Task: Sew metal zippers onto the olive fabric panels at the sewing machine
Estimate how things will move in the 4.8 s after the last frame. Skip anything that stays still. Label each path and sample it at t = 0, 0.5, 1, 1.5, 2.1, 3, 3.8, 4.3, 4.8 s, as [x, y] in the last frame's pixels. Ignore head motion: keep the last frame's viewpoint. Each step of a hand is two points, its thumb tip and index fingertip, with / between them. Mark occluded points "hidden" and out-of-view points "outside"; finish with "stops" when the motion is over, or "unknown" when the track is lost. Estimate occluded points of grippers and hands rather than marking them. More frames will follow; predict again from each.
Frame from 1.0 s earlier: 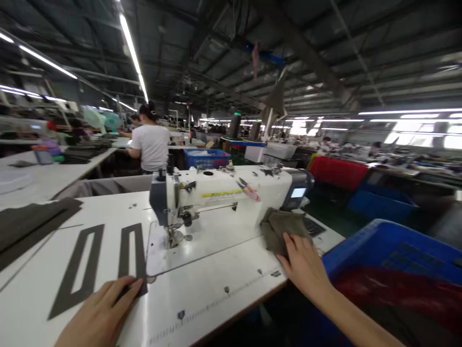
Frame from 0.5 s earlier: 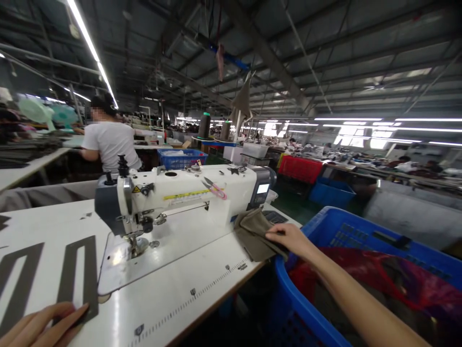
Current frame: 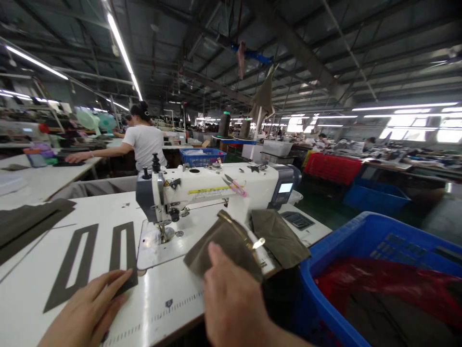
olive fabric panel with metal zipper: [225, 247] [191, 311] [198, 321] [202, 273] [203, 288] [205, 274] [201, 276] [204, 270] [200, 269]
olive slotted rectangular facing strip: [123, 254] [123, 254] [123, 254] [123, 254] [123, 254] [123, 254] [123, 254] [123, 254] [129, 301]
left hand: [121, 299]/[134, 272] [184, 277]/[194, 274] [192, 266]/[188, 271] [173, 260]/[176, 264] [188, 336]/[180, 262] [184, 315]/[179, 249] [174, 315]/[178, 295] [183, 320]/[176, 253] outside/[133, 316]
right hand: [213, 283]/[204, 273] [196, 331]/[195, 315] [230, 277]/[229, 287] [203, 331]/[192, 330] [212, 247]/[217, 242] [206, 238]/[200, 230] [187, 266]/[179, 252] [197, 253]/[206, 230] [184, 258]/[175, 254]

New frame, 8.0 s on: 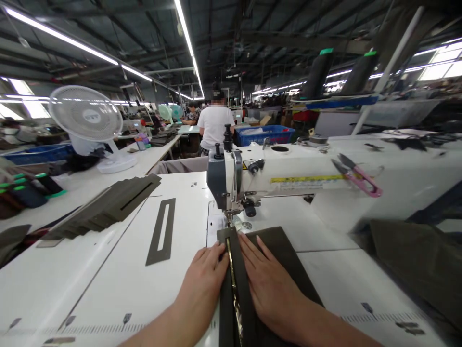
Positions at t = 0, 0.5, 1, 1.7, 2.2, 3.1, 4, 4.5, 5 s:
olive fabric panel with metal zipper: [273, 277] [274, 264] [272, 245] [271, 248] [271, 253] [270, 246] [269, 249] [266, 236] [262, 224]
olive slotted rectangular facing strip: [234, 287] [237, 273] [238, 257] [237, 256] [238, 261] [234, 248] [236, 245] [235, 235] [233, 225]
left hand: [222, 266]/[234, 256] [227, 250]/[236, 243] [229, 239]/[235, 235] [229, 240]/[236, 236] [228, 239]/[237, 235] [220, 246]/[235, 238] [226, 263]/[240, 257] [227, 246]/[238, 242] [222, 236]/[232, 233]
right hand: [244, 275]/[227, 247] [246, 259]/[232, 235] [244, 253]/[230, 230] [245, 251]/[230, 228] [242, 250]/[232, 228] [237, 297]/[238, 280] [244, 293]/[237, 292] [239, 268]/[234, 267] [238, 250]/[236, 256]

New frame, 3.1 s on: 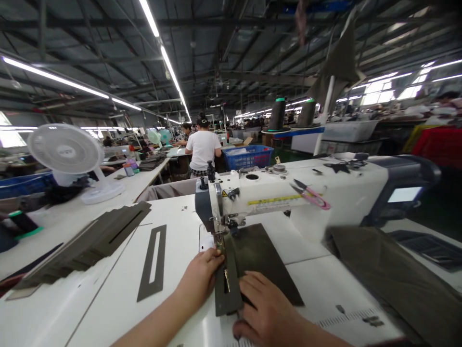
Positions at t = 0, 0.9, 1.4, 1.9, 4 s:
olive fabric panel with metal zipper: [258, 264] [257, 267] [253, 254] [250, 243] [253, 242]
olive slotted rectangular facing strip: [226, 271] [227, 268] [226, 257] [224, 247] [227, 247]
left hand: [213, 270]/[227, 260] [220, 287]/[232, 280] [219, 269]/[230, 264] [215, 260]/[224, 256] [225, 277]/[227, 280]
right hand: [232, 322]/[232, 304] [237, 315]/[231, 316] [232, 290]/[228, 291] [230, 272]/[228, 279] [237, 237]/[235, 239]

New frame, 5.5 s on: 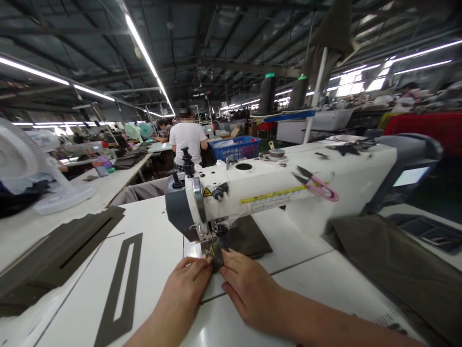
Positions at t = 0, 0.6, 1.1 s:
left hand: [210, 274]/[218, 271] [206, 269]/[211, 268] [208, 260]/[210, 265]
right hand: [224, 286]/[213, 273] [220, 262]/[213, 256] [220, 256]/[213, 258]

